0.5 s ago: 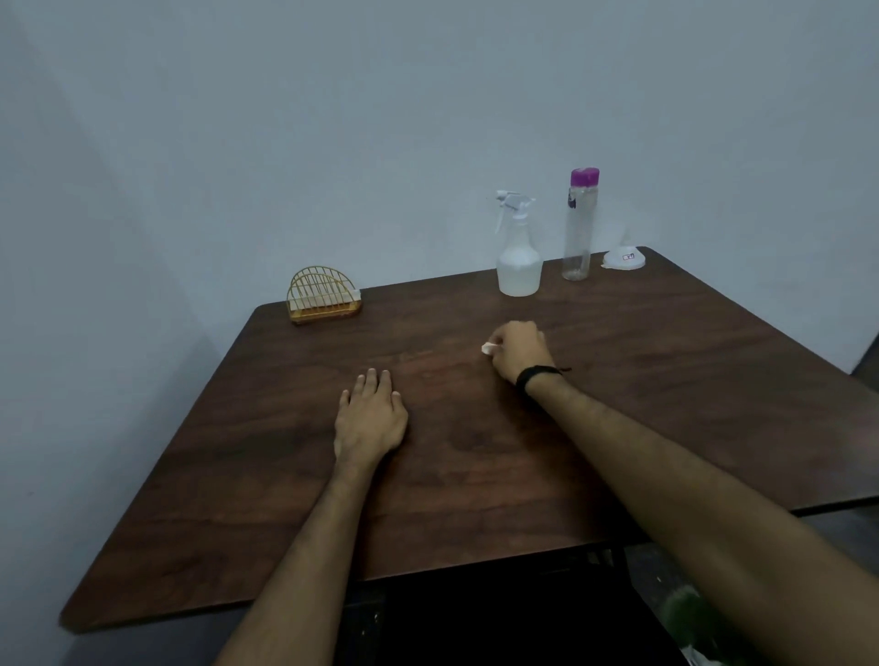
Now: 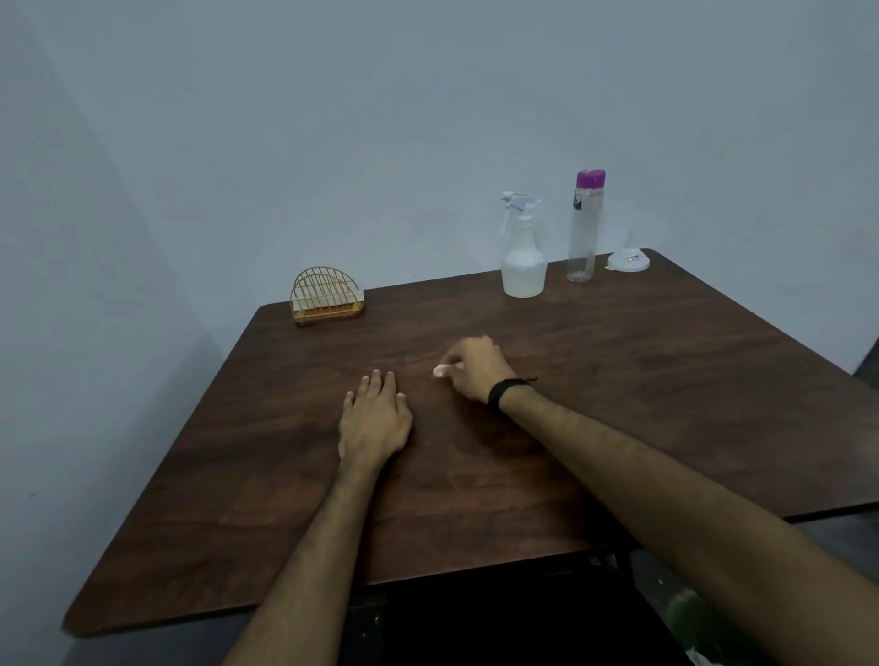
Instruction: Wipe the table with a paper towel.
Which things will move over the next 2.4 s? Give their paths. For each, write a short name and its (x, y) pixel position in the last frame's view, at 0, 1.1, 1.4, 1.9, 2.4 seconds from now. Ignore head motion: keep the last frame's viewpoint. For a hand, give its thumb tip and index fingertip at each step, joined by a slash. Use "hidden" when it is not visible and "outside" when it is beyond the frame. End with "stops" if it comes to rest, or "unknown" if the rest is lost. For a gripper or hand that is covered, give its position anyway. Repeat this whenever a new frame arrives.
crumpled white paper towel: (442, 371) (542, 394) (479, 410) (714, 412) outside
left hand: (399, 392)/(387, 369) (400, 392)/(387, 372) (422, 400)/(395, 381) (705, 489)/(663, 446) outside
right hand: (442, 372)/(442, 372) (538, 395)/(541, 397) (477, 402)/(472, 399) (727, 404)/(706, 391) outside

